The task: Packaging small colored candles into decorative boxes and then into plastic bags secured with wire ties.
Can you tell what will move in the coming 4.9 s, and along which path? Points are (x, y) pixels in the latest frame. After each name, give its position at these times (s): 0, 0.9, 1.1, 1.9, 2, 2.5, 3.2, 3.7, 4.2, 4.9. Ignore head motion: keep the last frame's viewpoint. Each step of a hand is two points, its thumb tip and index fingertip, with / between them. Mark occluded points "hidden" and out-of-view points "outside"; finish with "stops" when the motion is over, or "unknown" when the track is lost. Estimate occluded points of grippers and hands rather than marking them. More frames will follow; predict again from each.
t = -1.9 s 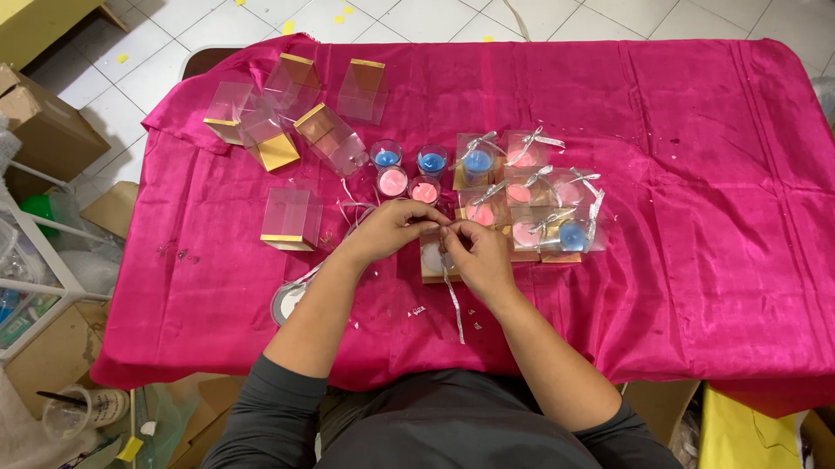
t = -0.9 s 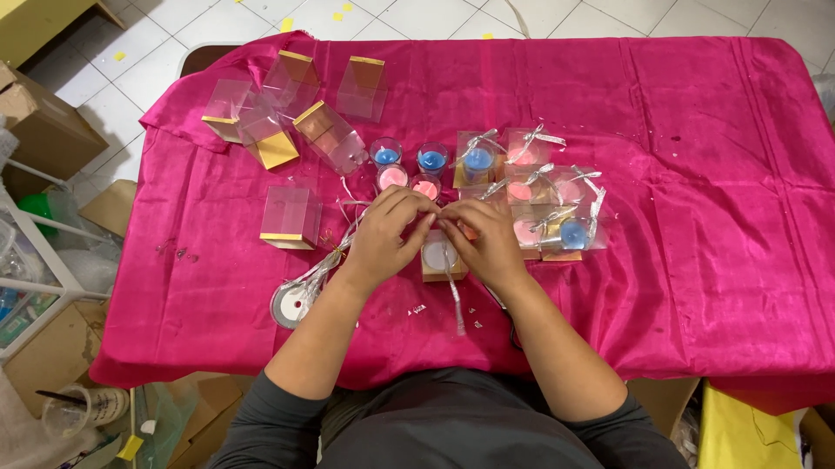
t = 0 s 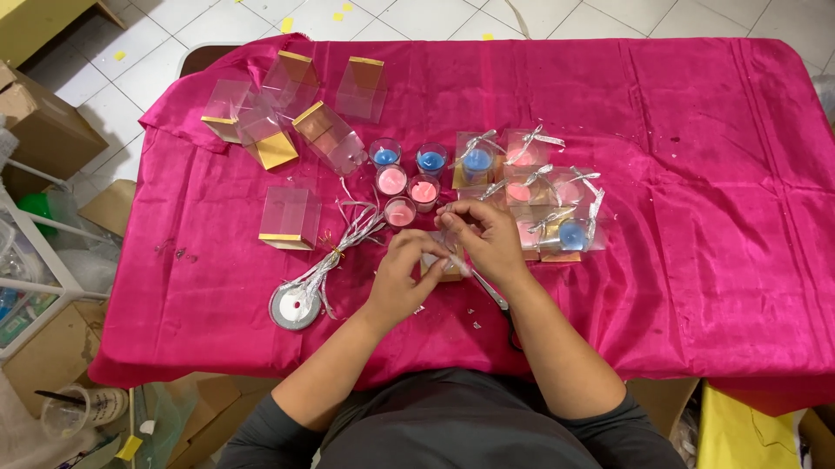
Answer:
silver ribbon tie: (459, 264) (441, 234) (441, 233) (441, 227) (440, 228) (444, 235) (447, 239) (442, 224) (447, 229) (447, 237)
left hand: (445, 261)/(446, 254) (437, 232)/(435, 235) (443, 234)/(438, 234) (440, 223)/(436, 207) (440, 222)/(440, 215) (444, 227)/(448, 226) (444, 228)/(441, 224) (421, 216)/(424, 225) (399, 224)/(403, 232) (385, 231)/(390, 237)
right hand: (443, 217)/(441, 214) (451, 201)/(442, 202) (452, 201)/(442, 201) (436, 223)/(440, 216) (436, 226)/(440, 221) (444, 218)/(452, 212) (445, 251)/(449, 244) (471, 211)/(461, 216) (497, 217)/(482, 225) (520, 232)/(501, 237)

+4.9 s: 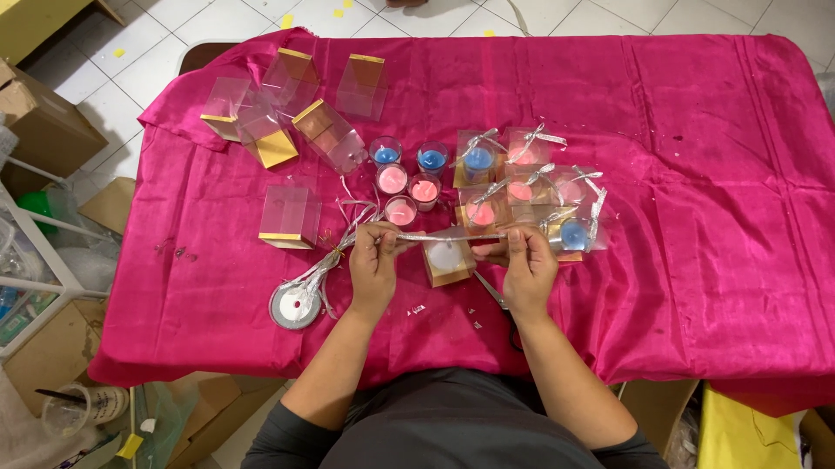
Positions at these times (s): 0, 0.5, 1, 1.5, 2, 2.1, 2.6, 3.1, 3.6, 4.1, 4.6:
left hand: (385, 232)/(389, 237) (381, 239)/(386, 243) (397, 242)/(405, 223) (445, 241)/(449, 233) (441, 244)/(434, 236) (442, 245)/(433, 235) (439, 246)/(432, 243) stops
right hand: (521, 233)/(502, 237) (523, 236)/(506, 240) (498, 236)/(493, 215) (455, 247)/(459, 236) (457, 240)/(461, 240) (458, 240)/(461, 241) (460, 236)/(464, 241) (458, 265)/(466, 261) (457, 256)/(462, 249) (450, 253)/(454, 248) (447, 247)/(450, 243)

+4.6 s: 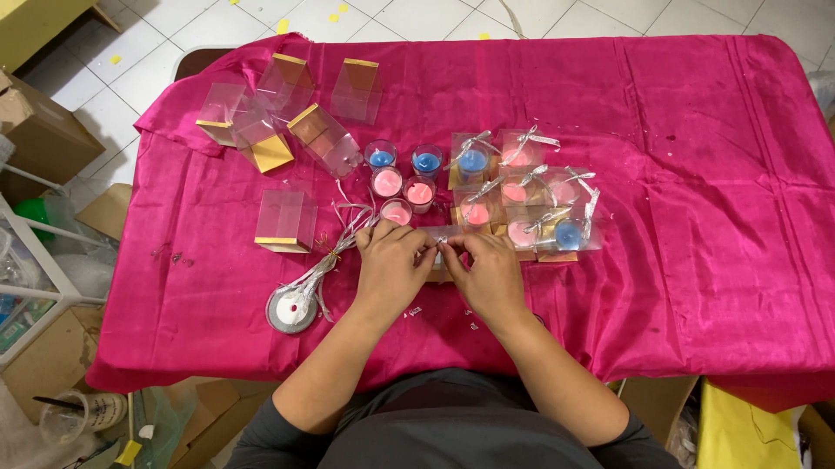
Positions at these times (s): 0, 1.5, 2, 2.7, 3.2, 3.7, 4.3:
left hand: (432, 253)/(430, 250) (432, 256)/(430, 253) (439, 255)/(438, 252) (444, 252)/(441, 246) stops

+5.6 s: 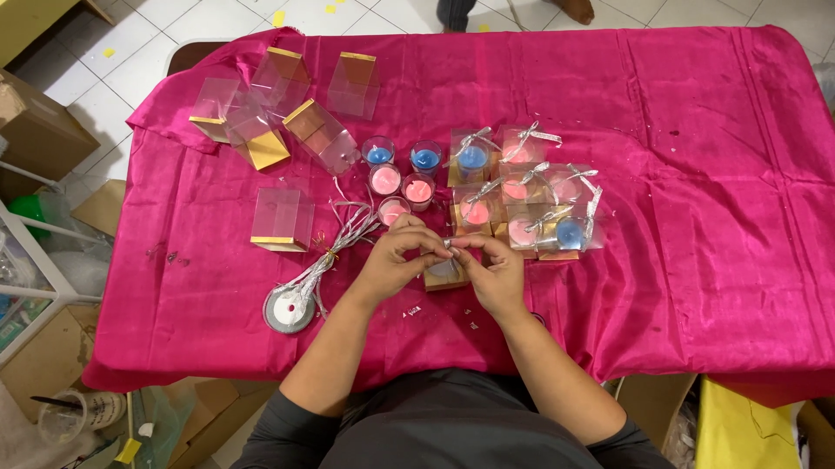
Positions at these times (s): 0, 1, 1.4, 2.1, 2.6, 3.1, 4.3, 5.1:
right hand: (449, 250)/(453, 244) (456, 246)/(454, 250) (453, 242)/(454, 240) (454, 253)/(451, 248) (455, 253)/(453, 255) (455, 252)/(450, 248) (459, 252)/(458, 252) (465, 255)/(465, 253)

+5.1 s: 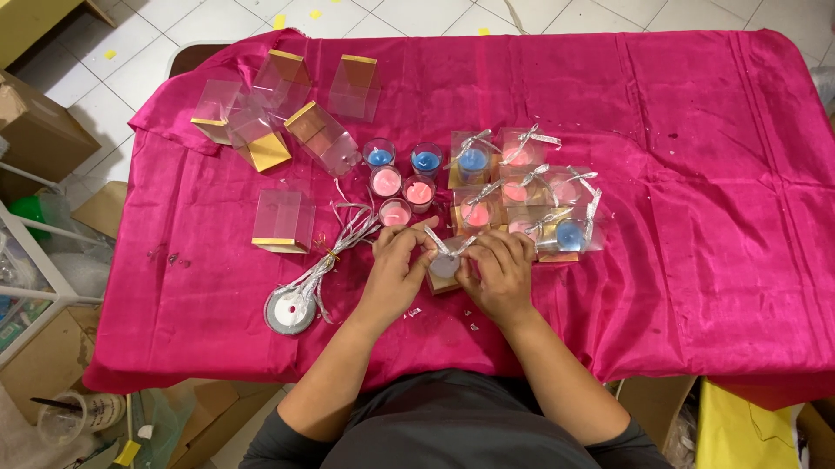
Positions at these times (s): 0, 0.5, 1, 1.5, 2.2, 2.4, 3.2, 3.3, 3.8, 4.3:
left hand: (436, 253)/(433, 252) (446, 267)/(435, 257) (446, 258)/(441, 262) (442, 265)/(430, 262) (423, 308)/(423, 301) (421, 303)/(422, 293) (439, 261)/(434, 259) (438, 261)/(435, 259) (429, 258)/(427, 263) (426, 261)/(423, 264)
right hand: (465, 257)/(466, 254) (458, 260)/(464, 260) (449, 267)/(457, 274) (474, 257)/(480, 269) (445, 252)/(438, 243) (447, 255)/(447, 247) (455, 255)/(453, 255) stops

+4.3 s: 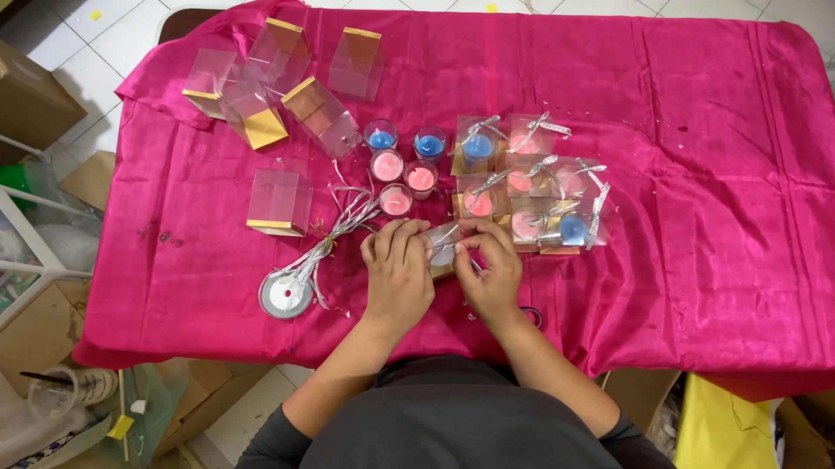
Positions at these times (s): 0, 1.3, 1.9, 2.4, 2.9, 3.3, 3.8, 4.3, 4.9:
left hand: (428, 252)/(425, 255) (447, 241)/(444, 240) (432, 253)/(434, 246) (439, 255)/(435, 250) (431, 250)/(434, 247) (435, 250)/(433, 247) (435, 245)/(433, 243) (436, 252)/(431, 256) (442, 259)/(439, 258)

